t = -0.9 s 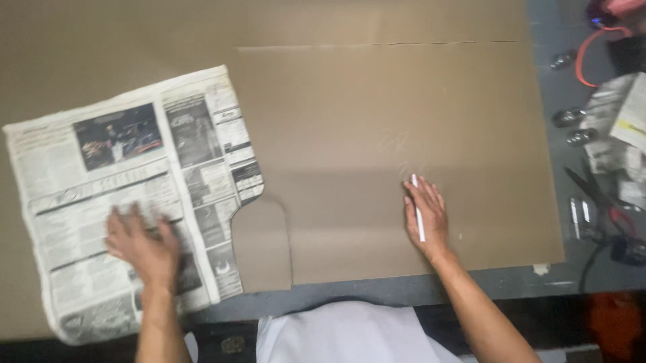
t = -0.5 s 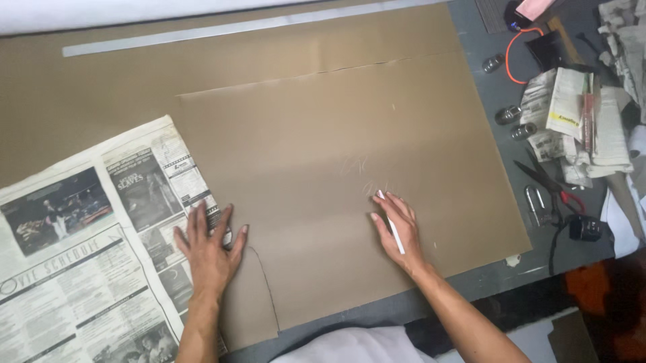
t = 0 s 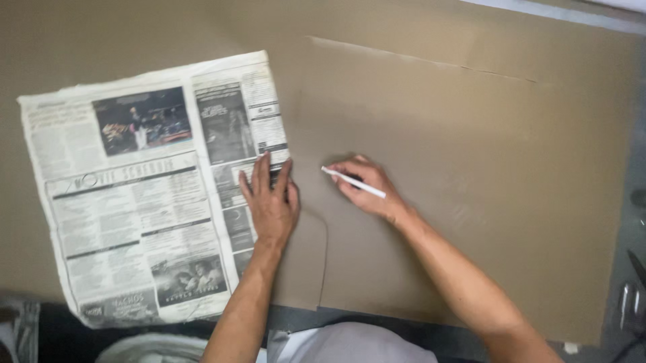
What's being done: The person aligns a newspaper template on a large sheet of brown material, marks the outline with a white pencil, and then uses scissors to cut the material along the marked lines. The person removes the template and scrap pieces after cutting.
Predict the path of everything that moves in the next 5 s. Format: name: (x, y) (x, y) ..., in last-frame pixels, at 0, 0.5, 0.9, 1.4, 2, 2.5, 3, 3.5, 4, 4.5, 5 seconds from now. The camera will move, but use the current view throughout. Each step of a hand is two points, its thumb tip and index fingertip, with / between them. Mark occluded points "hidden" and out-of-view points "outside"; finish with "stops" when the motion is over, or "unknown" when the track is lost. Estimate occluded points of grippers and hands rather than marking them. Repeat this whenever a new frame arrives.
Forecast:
newspaper template: (156, 192) (132, 194) (139, 200) (177, 147) (201, 122) (202, 121) (214, 104) (237, 117) (265, 145) (407, 200) (413, 213)
white pencil: (354, 183) (326, 168) (346, 141) (369, 202) (442, 206) outside (564, 242) (557, 247) (571, 288) (619, 318) (618, 322)
cut brown material piece with white backing: (454, 192) (454, 192) (449, 191) (524, 183) (567, 188) (585, 188) outside outside outside outside outside
left hand: (289, 184)/(289, 161) (280, 191)/(281, 163) (293, 191)/(295, 163) (308, 160)/(308, 139) (309, 149)/(298, 129) (308, 150)/(295, 129) (315, 140)/(302, 121) (329, 139)/(318, 119) (333, 158)/(325, 139) (471, 222)/(473, 189) (438, 261)/(423, 238)
right hand: (338, 181)/(330, 168) (310, 178)/(296, 170) (326, 147)/(320, 140) (357, 201)/(353, 175) (435, 201)/(438, 185) outside (555, 228)/(582, 218) (549, 232)/(574, 224) (557, 275)/(582, 263) (603, 303)/(632, 291) (604, 306)/(624, 294)

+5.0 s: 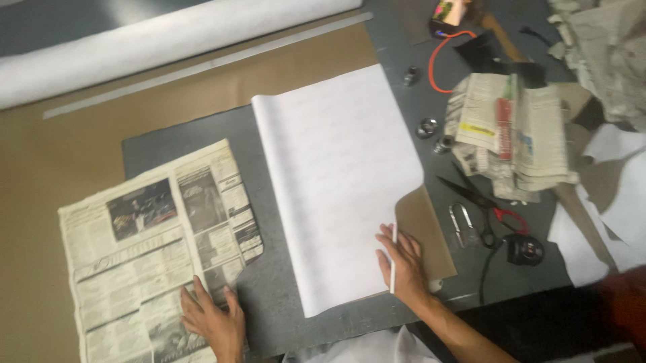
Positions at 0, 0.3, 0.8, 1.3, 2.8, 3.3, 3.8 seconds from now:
newspaper template: (161, 262) (168, 254) (84, 283) (33, 304) (48, 320) (45, 299) (54, 293)
white pencil: (394, 259) (401, 245) (375, 290) (361, 319) (317, 253) (312, 271) (322, 266)
cut brown material piece with white backing: (343, 187) (342, 169) (332, 197) stops
left hand: (229, 287)/(193, 276) (177, 292)/(139, 290) (77, 323)/(38, 304) (117, 296)/(79, 263) (168, 335)/(120, 342) (169, 332)/(127, 327) (166, 339)/(133, 337)
right hand: (380, 252)/(380, 234) (384, 241)/(383, 226) (365, 268)/(368, 256) (346, 302)/(351, 284) (304, 254)/(299, 239) (302, 267)/(298, 251) (311, 263)/(308, 245)

